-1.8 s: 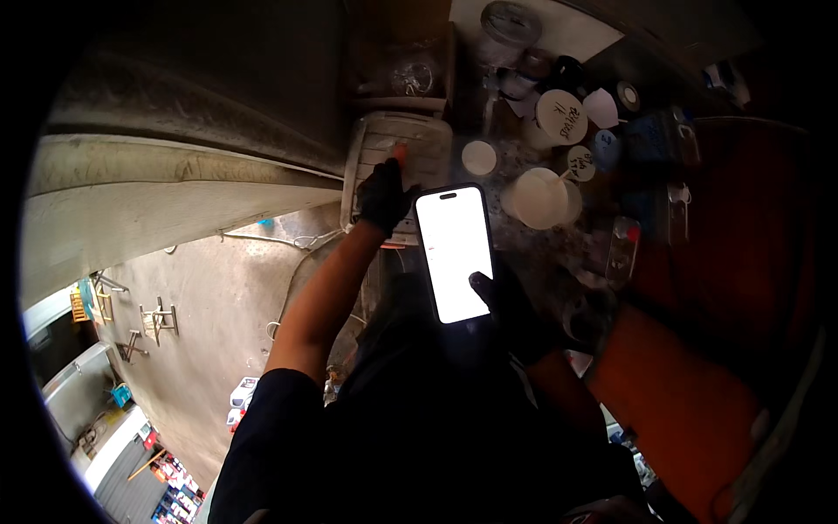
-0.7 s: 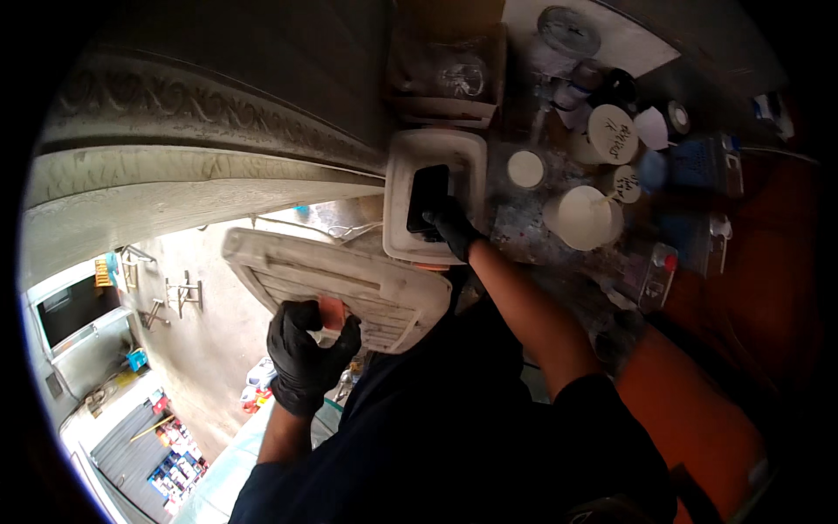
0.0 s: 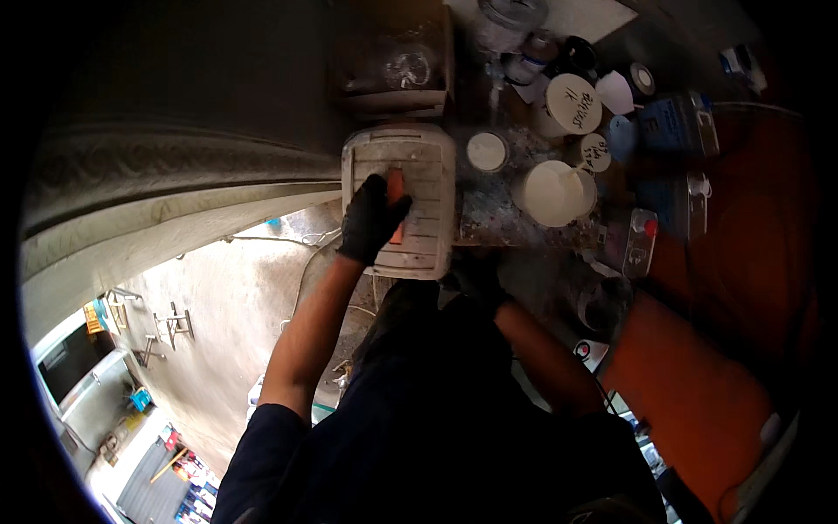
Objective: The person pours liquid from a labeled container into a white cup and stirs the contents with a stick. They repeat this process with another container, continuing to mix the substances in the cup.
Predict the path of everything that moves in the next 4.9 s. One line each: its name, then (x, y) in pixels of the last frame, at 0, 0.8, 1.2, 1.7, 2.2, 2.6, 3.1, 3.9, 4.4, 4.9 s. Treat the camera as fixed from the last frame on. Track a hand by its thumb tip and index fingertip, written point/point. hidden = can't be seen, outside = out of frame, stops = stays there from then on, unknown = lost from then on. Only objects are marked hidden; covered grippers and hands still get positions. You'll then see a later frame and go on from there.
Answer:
beige box lid with orange handle: (398, 203) (392, 188) (389, 179) (393, 184) stops
metal can with pink label: (632, 242) (632, 242) (632, 242) (636, 240) (643, 251) (652, 263) (665, 261) (618, 210) (614, 218) (614, 218)
red screw cap: (649, 227) (649, 227) (649, 227) (649, 227) (627, 233) (629, 248) (593, 254) (430, 247) (390, 210) (391, 202)
left hand: (409, 201)/(388, 190) (401, 181)/(380, 180) (402, 170)/(361, 160) (623, 273)/(626, 243) (625, 239)/(631, 221) (626, 255)/(629, 238) (594, 243)/(585, 254) (442, 263)/(435, 268) (399, 210)/(384, 210) (403, 202)/(384, 185)
right hand: (448, 255)/(441, 247) (474, 264)/(469, 245) (611, 287)/(633, 277) (622, 272)/(657, 250) (642, 283)/(673, 252) (651, 292)/(680, 256) (662, 297)/(697, 255) (618, 248)/(627, 197) (610, 245)/(617, 191) (610, 247)/(615, 192)

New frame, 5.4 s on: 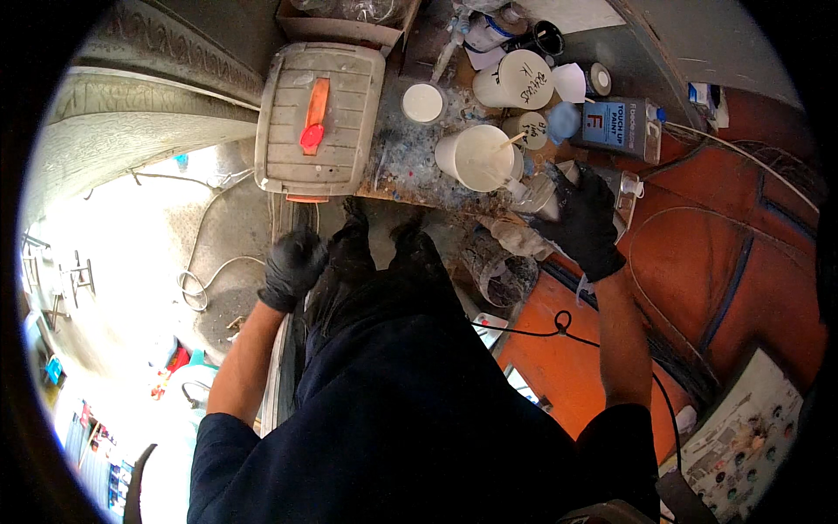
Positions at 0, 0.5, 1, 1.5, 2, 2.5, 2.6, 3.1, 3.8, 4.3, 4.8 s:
metal can with pink label: (547, 194) (549, 194) (553, 192) (554, 193) (552, 189) (553, 191) (552, 196) (542, 240) (561, 219) (561, 231) (570, 218)
red screw cap: (312, 136) (312, 136) (312, 136) (312, 136) (312, 136) (312, 136) (312, 136) (312, 136) (312, 136) (382, 135) (574, 198)
left hand: (326, 241)/(314, 246) (294, 267)/(291, 276) (299, 264)/(295, 275) (297, 268)/(294, 278) (298, 268)/(297, 277) (300, 270)/(299, 280) (299, 271)/(298, 280) (298, 265)/(291, 274) (317, 160)/(289, 143) (384, 148)/(374, 136) (576, 205)/(575, 192)
right hand: (540, 219)/(553, 163) (539, 218)/(555, 164) (541, 215)/(558, 161) (541, 217)/(557, 163) (541, 215)/(557, 163) (543, 216)/(560, 163) (543, 220)/(568, 169) (540, 272)/(578, 249) (546, 252)/(577, 242) (542, 256)/(573, 247) (540, 234)/(575, 230)

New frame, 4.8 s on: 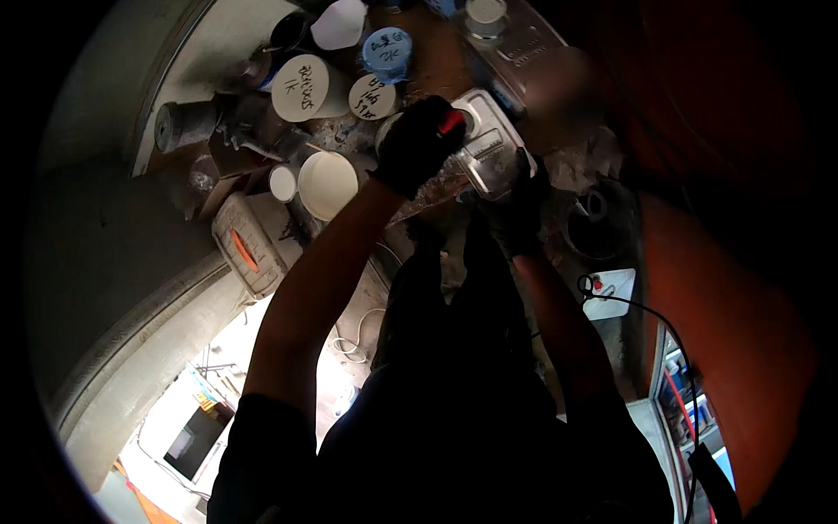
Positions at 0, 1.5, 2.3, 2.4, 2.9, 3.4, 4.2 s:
metal can with pink label: (486, 145) (486, 146) (487, 145) (486, 140) (472, 125) (464, 118) (464, 118)
red screw cap: (452, 123) (467, 126) (464, 128) (463, 121) (445, 102) stops
left hand: (460, 129)/(449, 113) (452, 129)/(465, 116) (447, 128)/(461, 112) (445, 129)/(455, 110) (389, 298)/(384, 278) (332, 304)/(330, 296) (257, 271)/(252, 268)
right hand: (472, 193)/(521, 149) (477, 193)/(526, 148) (476, 193)/(524, 148) (476, 188)/(523, 144) (456, 173)/(493, 129) (323, 143)/(330, 134) (344, 161)/(349, 155)

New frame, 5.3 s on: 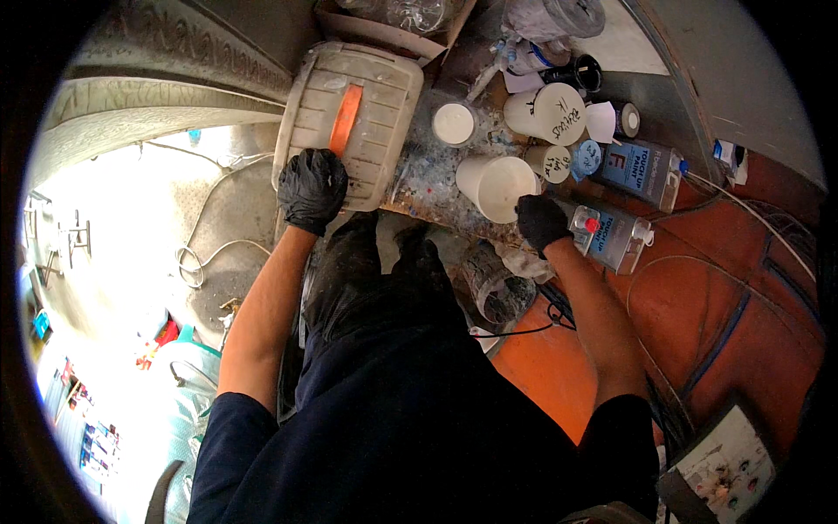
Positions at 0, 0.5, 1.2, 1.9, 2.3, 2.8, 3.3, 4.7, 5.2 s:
wooden stirring stick: (516, 210) (507, 204) (523, 197) (517, 183) (513, 190) (520, 187) (517, 212) (515, 183) (505, 199)

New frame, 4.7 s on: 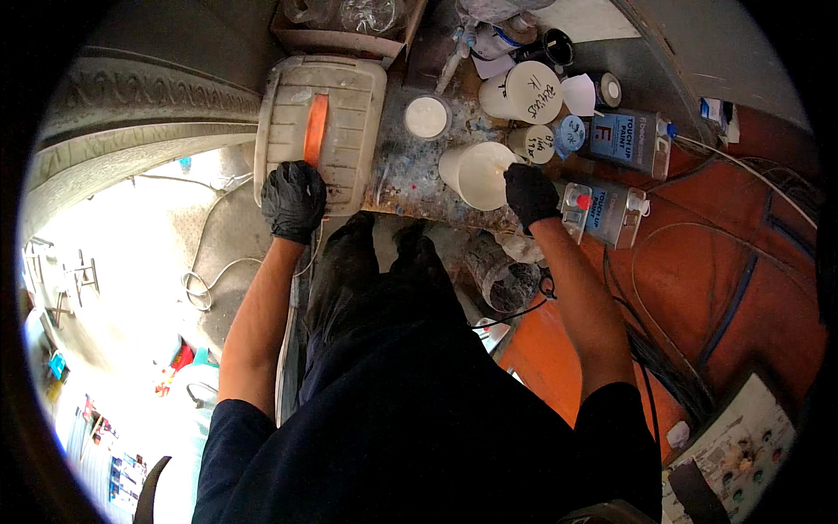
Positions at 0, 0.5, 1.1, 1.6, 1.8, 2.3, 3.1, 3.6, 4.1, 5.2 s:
wooden stirring stick: (500, 169) (492, 187) (490, 195) (491, 196) (509, 171) (507, 173) (500, 187) (495, 171) (509, 181) (499, 168)
right hand: (504, 181)/(509, 182) (496, 183)/(502, 185) (500, 196)/(505, 197) (496, 199)/(500, 196) (511, 181)/(516, 178) (511, 180)/(512, 176) (505, 187)/(508, 186) (505, 176)/(508, 177) (514, 181)/(518, 182) (507, 171)/(508, 169)

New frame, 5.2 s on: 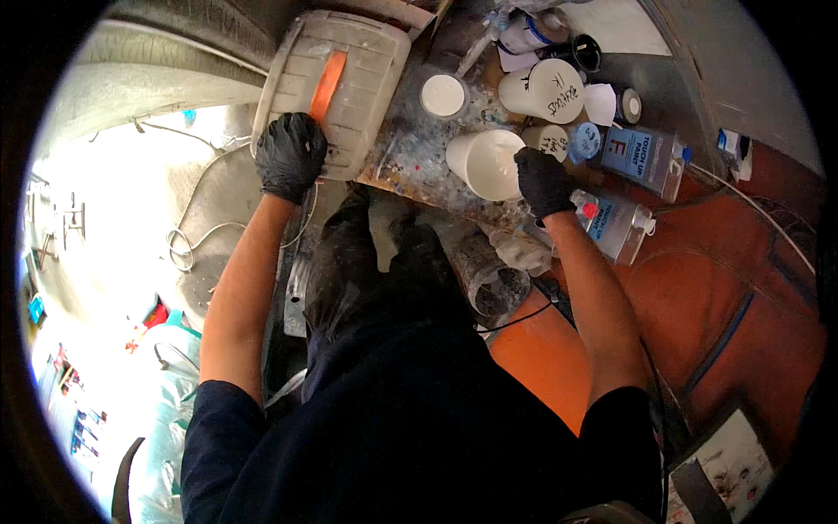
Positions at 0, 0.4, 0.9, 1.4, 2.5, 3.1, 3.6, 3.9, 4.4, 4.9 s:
wooden stirring stick: (508, 160) (508, 150) (514, 162) (513, 153) (501, 140) (509, 178) (499, 181) (513, 165) (510, 164) (503, 159)
left hand: (318, 130)/(311, 124) (356, 218)/(343, 206) (392, 277)/(368, 276) (403, 283)/(373, 279) stops
right hand: (516, 163)/(517, 162) (521, 157)/(521, 155) (518, 158)/(524, 155) (519, 152)/(522, 151) (521, 140)/(523, 138) (525, 170)/(532, 168) (520, 182)/(526, 179) (526, 161)/(536, 159) (520, 163)/(526, 160) (510, 155)/(519, 152)

